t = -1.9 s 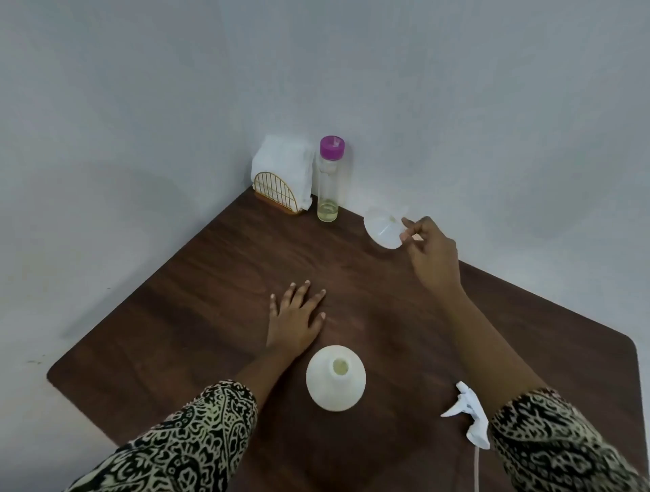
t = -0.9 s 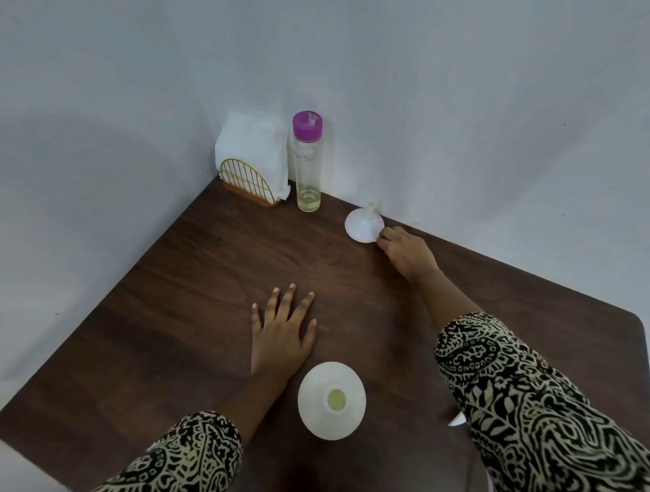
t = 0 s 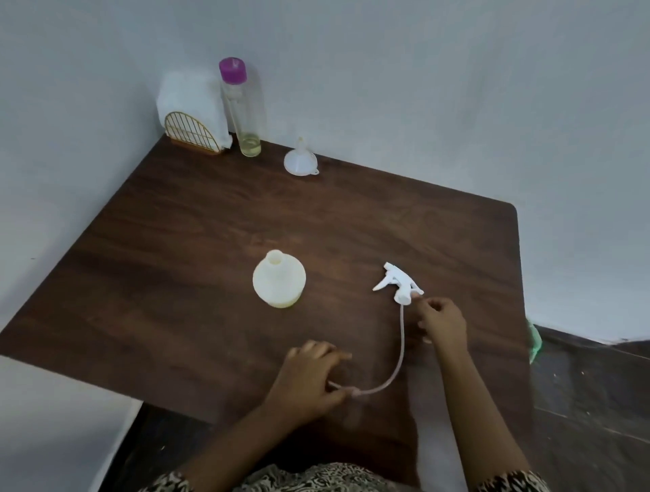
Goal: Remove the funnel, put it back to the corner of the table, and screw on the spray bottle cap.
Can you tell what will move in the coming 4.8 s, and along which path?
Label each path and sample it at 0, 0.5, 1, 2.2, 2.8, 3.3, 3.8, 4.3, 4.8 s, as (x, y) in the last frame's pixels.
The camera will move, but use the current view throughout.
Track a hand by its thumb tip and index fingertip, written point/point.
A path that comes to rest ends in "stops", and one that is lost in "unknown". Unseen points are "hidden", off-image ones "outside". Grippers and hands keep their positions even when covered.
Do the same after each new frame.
white spray trigger cap with tube: (400, 281) (398, 275) (461, 156) (381, 141) (319, 177) (286, 239) (283, 238) (284, 242) (286, 246)
left hand: (361, 386)/(354, 352) (374, 385)/(372, 379) (304, 294)/(316, 287) (265, 255)/(262, 244) (283, 264)/(275, 247) (287, 277)/(272, 264) (289, 278)/(276, 257) (280, 282)/(275, 265) (278, 277)/(278, 259)
right hand: (414, 292)/(419, 307) (399, 288)/(406, 294) (457, 181)/(442, 195) (360, 136)/(360, 145) (297, 207)/(302, 180) (272, 264)/(276, 248) (275, 262)/(282, 253) (259, 258)/(284, 257) (264, 263)/(281, 256)

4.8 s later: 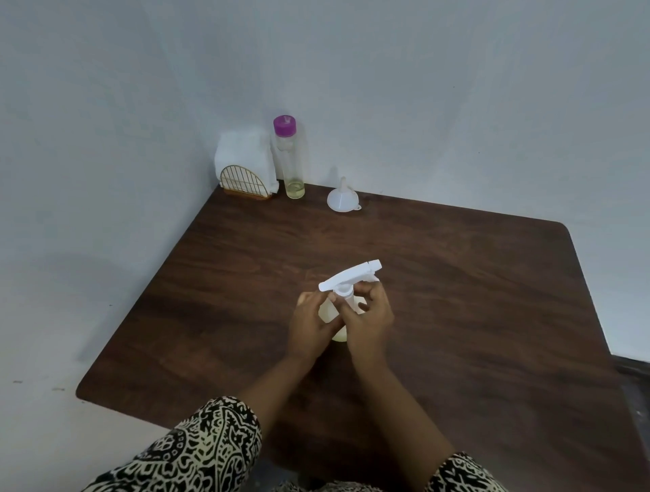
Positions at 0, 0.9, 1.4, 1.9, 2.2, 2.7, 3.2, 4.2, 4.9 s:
white spray trigger cap with tube: (350, 277) (350, 278) (356, 267) (361, 262) (357, 264) (357, 265) (349, 264) (356, 265) (357, 264)
translucent spray bottle with yellow liquid: (337, 317) (337, 315) (349, 313) (354, 309) stops
left hand: (348, 308)/(341, 291) (349, 315)/(343, 294) (364, 318)/(340, 291) (372, 313)/(353, 287) stops
right hand: (333, 295)/(348, 287) (334, 293)/(343, 292) (343, 290)/(354, 284) (346, 292)/(371, 289) (354, 290)/(365, 277) (351, 300)/(363, 272) (355, 291)/(355, 272) (354, 293)/(360, 280) (358, 287)/(360, 273)

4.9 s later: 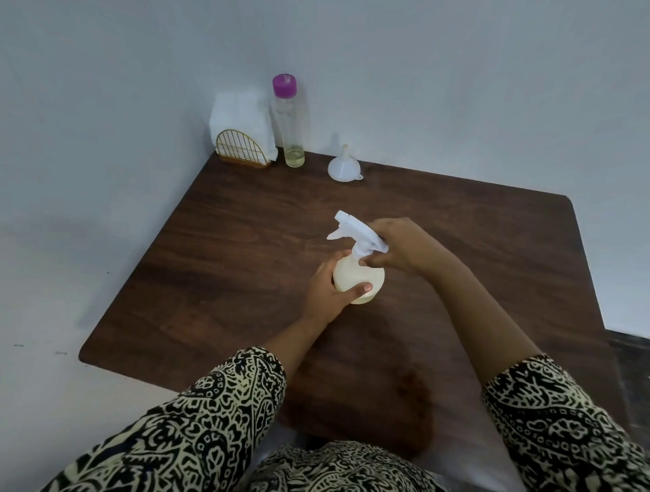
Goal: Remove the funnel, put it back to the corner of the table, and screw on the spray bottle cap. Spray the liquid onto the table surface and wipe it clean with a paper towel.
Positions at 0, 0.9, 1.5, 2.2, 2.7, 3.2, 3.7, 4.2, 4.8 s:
white spray trigger cap with tube: (360, 232) (372, 232) (375, 234) (375, 233) (378, 231) (425, 250) (589, 422) (587, 453) (593, 460)
translucent spray bottle with yellow liquid: (359, 278) (356, 280) (356, 277) (362, 278) (365, 275) (413, 308) outside outside outside
left hand: (371, 285)/(349, 254) (374, 283)/(351, 255) (374, 280)/(352, 255) (375, 296)/(374, 257) (381, 278)/(361, 258) (396, 333)/(364, 289) (384, 388)/(352, 356) stops
right hand: (361, 255)/(362, 242) (352, 258)/(367, 245) (356, 252)/(366, 249) (363, 257)/(366, 253) (367, 251)/(377, 237) (404, 266)/(405, 239) (541, 423)/(529, 413) (534, 441)/(534, 442) (533, 434)/(528, 422)

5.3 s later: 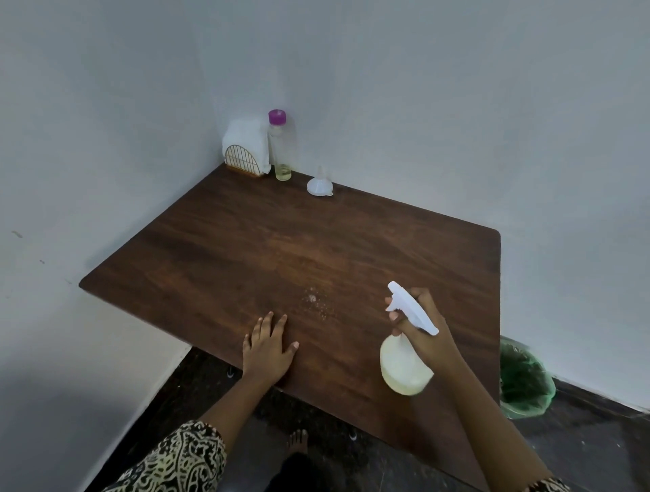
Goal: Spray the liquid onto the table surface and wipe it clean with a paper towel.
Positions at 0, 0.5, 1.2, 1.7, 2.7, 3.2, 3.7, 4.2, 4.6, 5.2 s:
white spray trigger cap with tube: (410, 307) (372, 200) (361, 160) (361, 144) stops
translucent spray bottle with yellow liquid: (405, 364) (368, 252) (356, 203) (357, 188) stops
white paper towel: hidden hidden hidden hidden hidden hidden (229, 133) (226, 131) (216, 105) (271, 280)
left hand: (295, 339)/(282, 312) (323, 258)/(319, 241) (330, 241)/(320, 215) (329, 242)/(320, 217) (240, 165)/(238, 140) (239, 171)/(237, 140) (238, 170)/(236, 138) (237, 173)/(239, 142) (236, 149)/(229, 138) (241, 261)/(287, 267)
right hand: (393, 316)/(395, 302) (357, 212)/(366, 210) (347, 204)/(366, 189) (350, 188)/(368, 173) (248, 130)/(248, 122) (251, 126)/(251, 124) (248, 136)/(247, 136) (235, 125)/(238, 125) (226, 99)/(224, 100) (282, 274)/(282, 273)

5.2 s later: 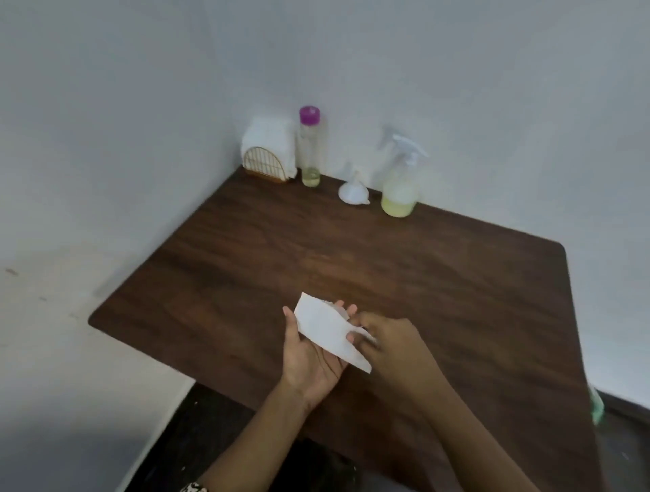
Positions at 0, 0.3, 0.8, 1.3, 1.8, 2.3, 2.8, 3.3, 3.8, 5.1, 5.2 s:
white paper towel: (331, 331) (387, 406) (455, 403) (434, 395) (428, 415) (397, 381) (418, 398) (405, 392) hidden (381, 322) (382, 323)
left hand: (290, 305)/(342, 307) (379, 378)/(400, 375) (363, 358)/(367, 345) (314, 373)/(308, 346) (314, 374)/(308, 347) (313, 374)/(307, 345) (314, 373)/(308, 346) (305, 363)/(305, 338) (293, 320)/(294, 297) stops
right hand: (351, 329)/(346, 325) (397, 401)/(407, 380) (460, 400)/(473, 394) (399, 395)/(423, 370) (417, 413)/(440, 387) (344, 390)/(376, 362) (395, 397)/(430, 375) (396, 385)/(433, 366) (344, 325)/(354, 303) (372, 327)/(383, 313) (365, 330)/(387, 312)

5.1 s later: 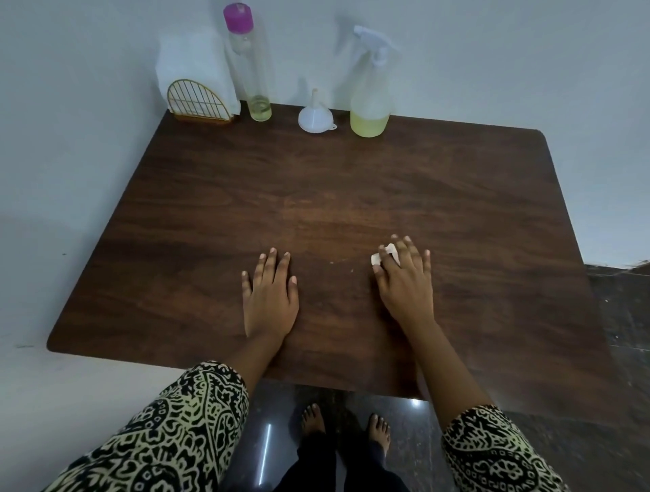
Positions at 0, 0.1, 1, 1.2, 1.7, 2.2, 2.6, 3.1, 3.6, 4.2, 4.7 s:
white paper towel: (386, 256) (386, 256) (346, 246) (365, 231) (394, 215) (404, 226) (279, 248) (275, 266) (327, 265) (326, 312) (371, 336)
left hand: (290, 279)/(284, 255) (290, 278)/(283, 254) (265, 275)/(254, 253) (269, 273)/(255, 251) (266, 275)/(253, 250) (264, 277)/(250, 249) (243, 290)/(227, 257) (242, 297)/(236, 269) (241, 300)/(238, 268) (252, 314)/(243, 288) (273, 333)/(249, 310)
right hand: (379, 264)/(384, 246) (371, 268)/(387, 244) (332, 258)/(360, 230) (342, 238)/(377, 221) (367, 219)/(404, 208) (389, 231)/(421, 221) (271, 264)/(286, 231) (255, 288)/(280, 253) (299, 288)/(333, 257) (300, 345)/(331, 308) (336, 368)/(373, 333)

